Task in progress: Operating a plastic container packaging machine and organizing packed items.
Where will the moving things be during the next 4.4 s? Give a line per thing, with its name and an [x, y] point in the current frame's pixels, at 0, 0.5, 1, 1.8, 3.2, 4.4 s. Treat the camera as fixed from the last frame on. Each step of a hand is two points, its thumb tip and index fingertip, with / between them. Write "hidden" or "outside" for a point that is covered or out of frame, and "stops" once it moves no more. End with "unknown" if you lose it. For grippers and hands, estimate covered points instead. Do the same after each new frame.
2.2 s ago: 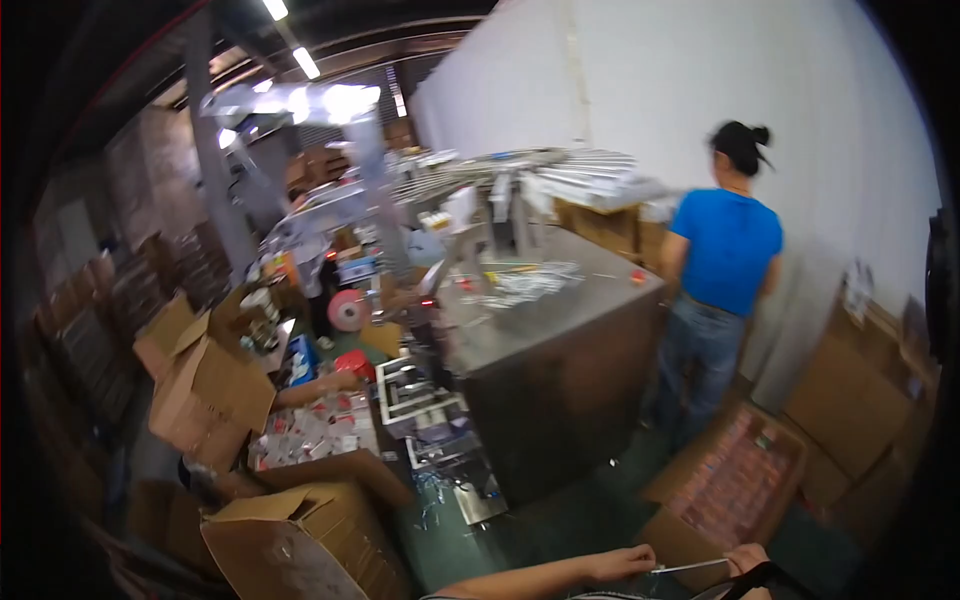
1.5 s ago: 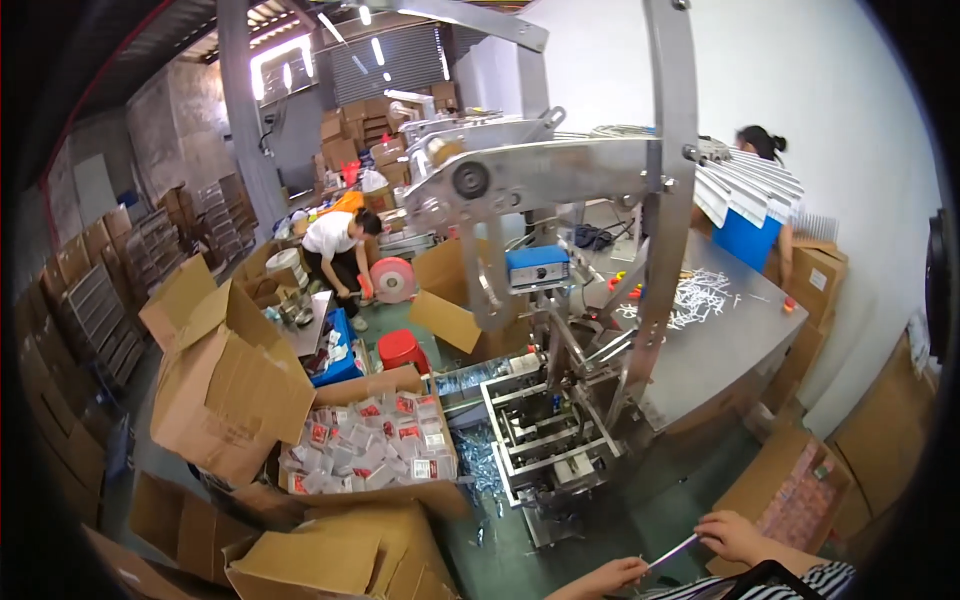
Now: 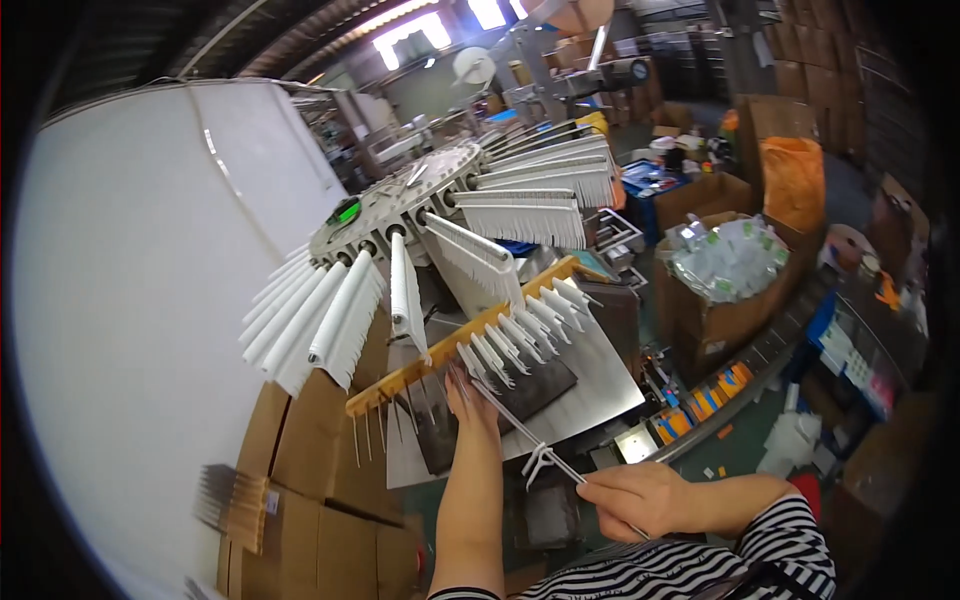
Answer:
thin metal rod: [552, 457] [545, 455] [551, 436] [572, 417] [776, 336] [808, 430]
row of white floss picks: [475, 364] [533, 426] [533, 399] [558, 390] [766, 332] [793, 443]
left hand: [455, 366]/[458, 352] [490, 391]/[490, 375] [490, 367]/[496, 358] [498, 353]/[510, 348] [755, 443]/[761, 439] [731, 404]/[760, 365]
right hand: [611, 501]/[595, 485] [564, 490]/[552, 474] [581, 479]/[565, 466] [598, 493]/[604, 475] [780, 446]/[765, 446] [883, 481]/[863, 502]

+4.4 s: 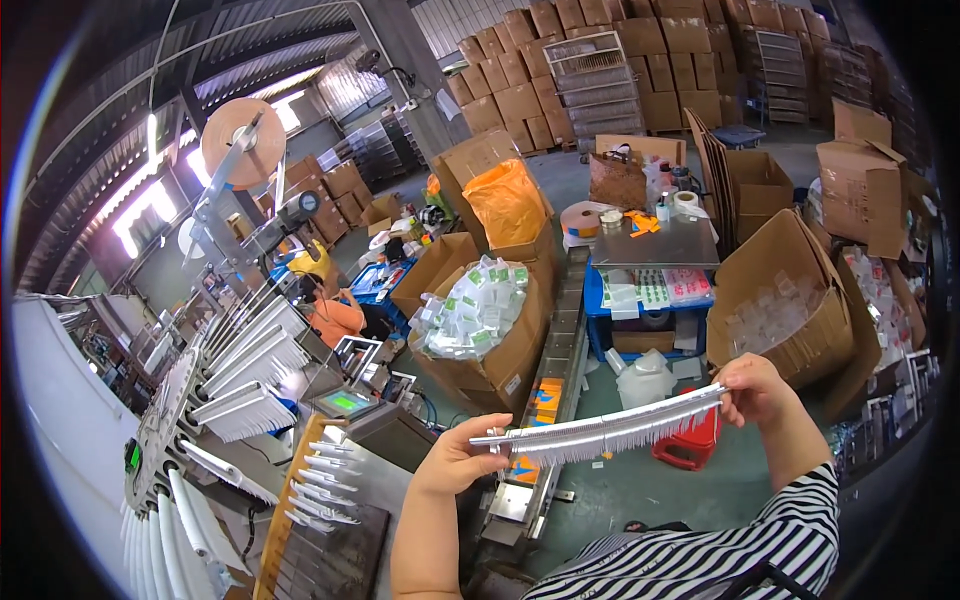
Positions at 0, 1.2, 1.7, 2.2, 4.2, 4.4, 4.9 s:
thin metal rod: [600, 424] [521, 348] [418, 286] [336, 241] [333, 270] [413, 253] hidden
row of white floss picks: [603, 435] [512, 361] [417, 305] [329, 273] [252, 330] [252, 330] hidden
left hand: [504, 462]/[506, 416] [438, 422]/[413, 388] [356, 339]/[337, 322] [293, 293]/[270, 287] [420, 484]/[408, 491] [403, 473]/[404, 475] [357, 585]/[350, 581]
right hand: [733, 377]/[728, 405] [622, 280]/[604, 295] [501, 229]/[489, 241] [382, 198]/[375, 207] [378, 230]/[379, 232] [416, 245]/[416, 250] [451, 478]/[434, 481]

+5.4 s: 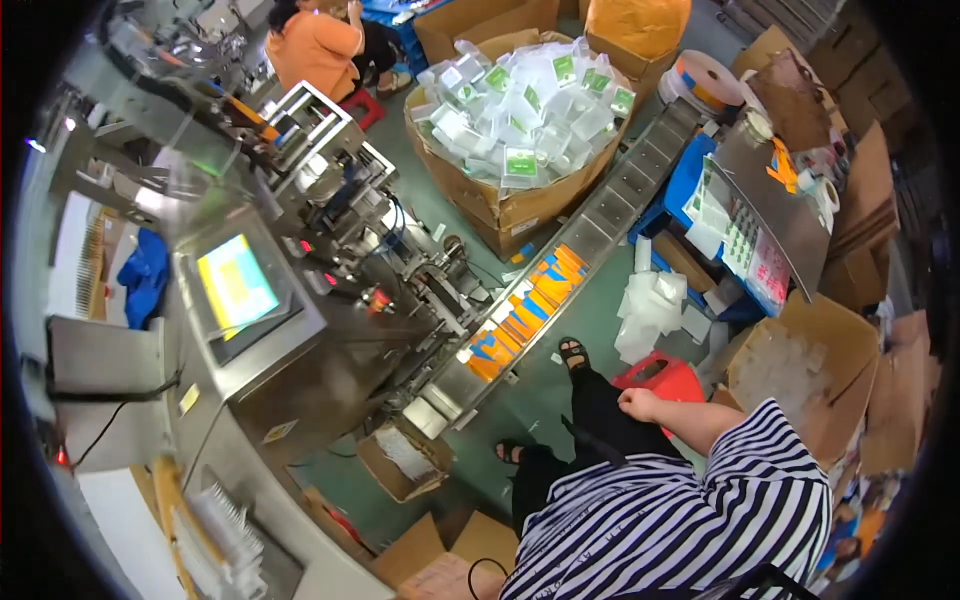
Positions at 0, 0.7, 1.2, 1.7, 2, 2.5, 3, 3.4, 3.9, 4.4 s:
small orange and blue packet: [480, 364] [482, 344] [422, 426] hidden hidden hidden hidden hidden hidden hidden
small blue wrapper scrap: hidden hidden hidden [485, 357] [526, 374] [627, 293] outside hidden hidden hidden
left hand: [361, 588]/[348, 584] [500, 362]/[492, 361] [429, 430]/[422, 434] [495, 355]/[488, 357] [528, 375]/[525, 376] [566, 246]/[560, 229] outside [364, 225]/[308, 217] [278, 313]/[237, 318] [282, 326]/[245, 330]
right hand: [619, 408]/[620, 404] [619, 401]/[618, 400] [613, 387]/[611, 389] [612, 398]/[610, 398] [595, 392]/[592, 388] [632, 290]/[632, 290] outside [630, 24]/[624, 23] [412, 30]/[400, 31] [214, 108]/[208, 93]

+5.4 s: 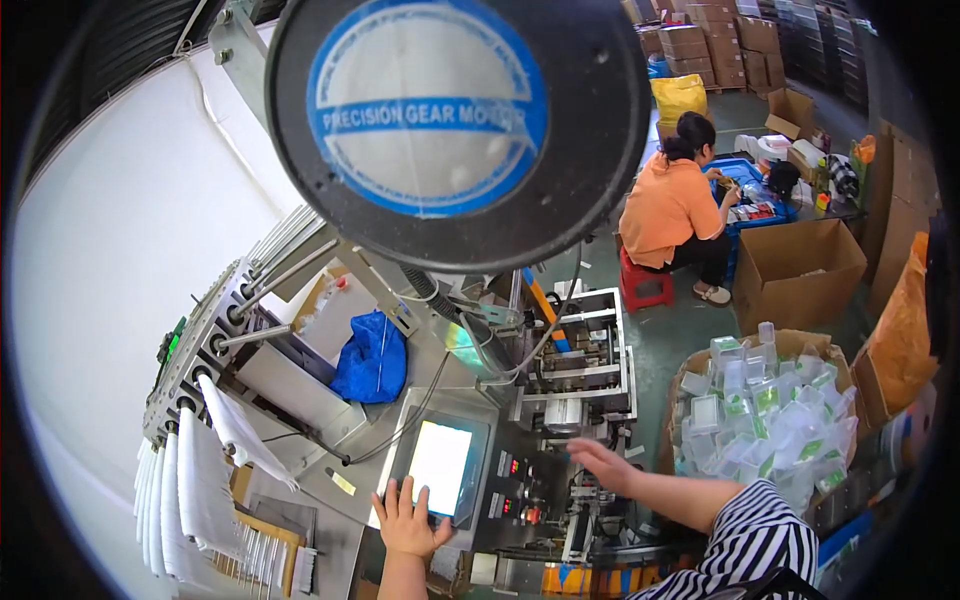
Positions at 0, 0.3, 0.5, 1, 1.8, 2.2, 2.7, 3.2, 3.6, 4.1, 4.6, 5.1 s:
long orange and blue wrapper strip: hidden hidden hidden hidden hidden hidden [619, 488] outside outside outside stops
left hand: [448, 518]/[425, 493] [445, 516]/[426, 495] [445, 514]/[425, 492] [454, 489]/[428, 460] [457, 504]/[432, 472] [450, 502]/[426, 479] [448, 495]/[431, 467] [545, 506]/[541, 476] [550, 497]/[541, 471] [614, 456]/[590, 444] [602, 441]/[590, 441] [598, 440]/[590, 441]
right hand: [581, 457]/[573, 445] [579, 525]/[567, 520] [578, 554]/[568, 551] [609, 518]/[603, 516] [605, 463]/[606, 462] [615, 461]/[616, 458] [620, 507]/[623, 504] outside outside outside stops

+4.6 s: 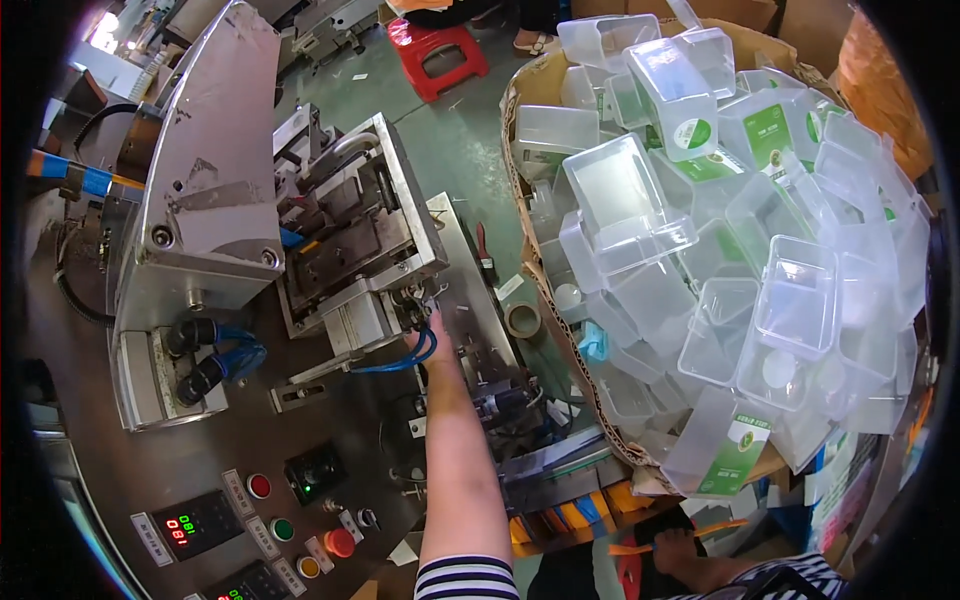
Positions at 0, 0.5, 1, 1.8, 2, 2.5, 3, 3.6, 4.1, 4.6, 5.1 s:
long orange and blue wrapper strip: [675, 538] [676, 537] [676, 539] [675, 539] [674, 540] [675, 538] [684, 542] outside outside outside outside
orange and blue wrapper strip: hidden hidden hidden hidden [423, 308] [556, 485] [482, 547] outside outside outside outside
left hand: [435, 308]/[419, 314] [429, 308]/[421, 312] [414, 305]/[403, 306] [422, 312]/[411, 318] [432, 305]/[421, 308] [565, 479]/[553, 480] [495, 550]/[479, 557] outside outside outside outside
right hand: [658, 550]/[664, 542] [659, 550]/[664, 544] [659, 550]/[664, 547] [656, 551]/[661, 547] [656, 552]/[660, 548] [662, 547]/[664, 540] [671, 552]/[672, 544] outside outside outside outside

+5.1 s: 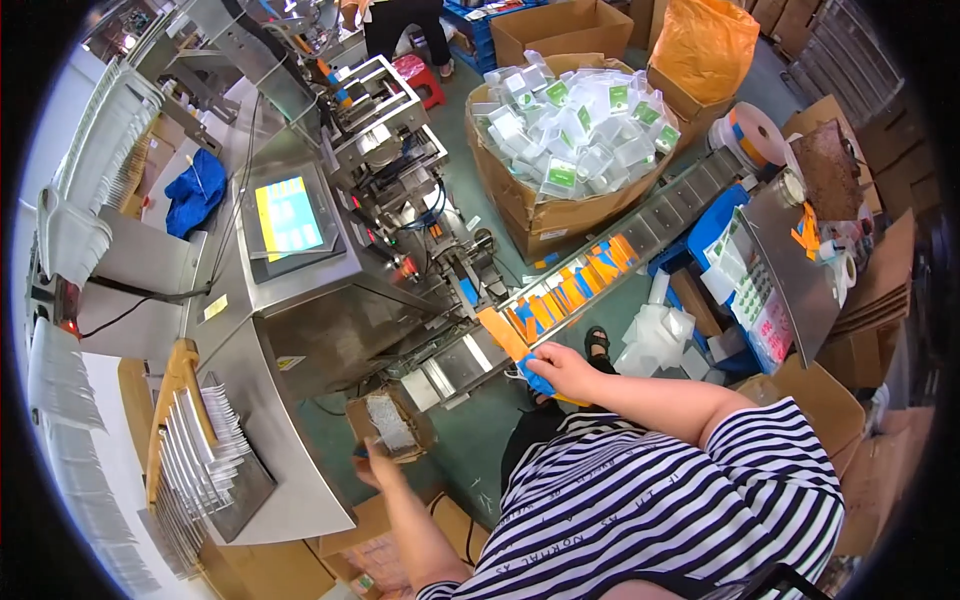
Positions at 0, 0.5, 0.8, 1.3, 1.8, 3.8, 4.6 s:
long orange and blue wrapper strip: [546, 385] [551, 390] [566, 381] [562, 355] [642, 346] [627, 375] [629, 336]
orange and blue wrapper strip: [509, 340] [519, 344] [536, 324] [612, 260] [624, 318] hidden hidden
left hand: [372, 437]/[374, 439] [485, 401]/[483, 403] [384, 435]/[381, 438] [571, 363]/[565, 356] [594, 353]/[598, 340] [548, 391]/[540, 398] [502, 338]/[526, 341]
right hand: [532, 365]/[538, 365] [539, 373]/[543, 372] [553, 355]/[556, 356] [605, 286]/[603, 285] [601, 367]/[598, 352] [625, 385]/[627, 364] [609, 348]/[612, 332]

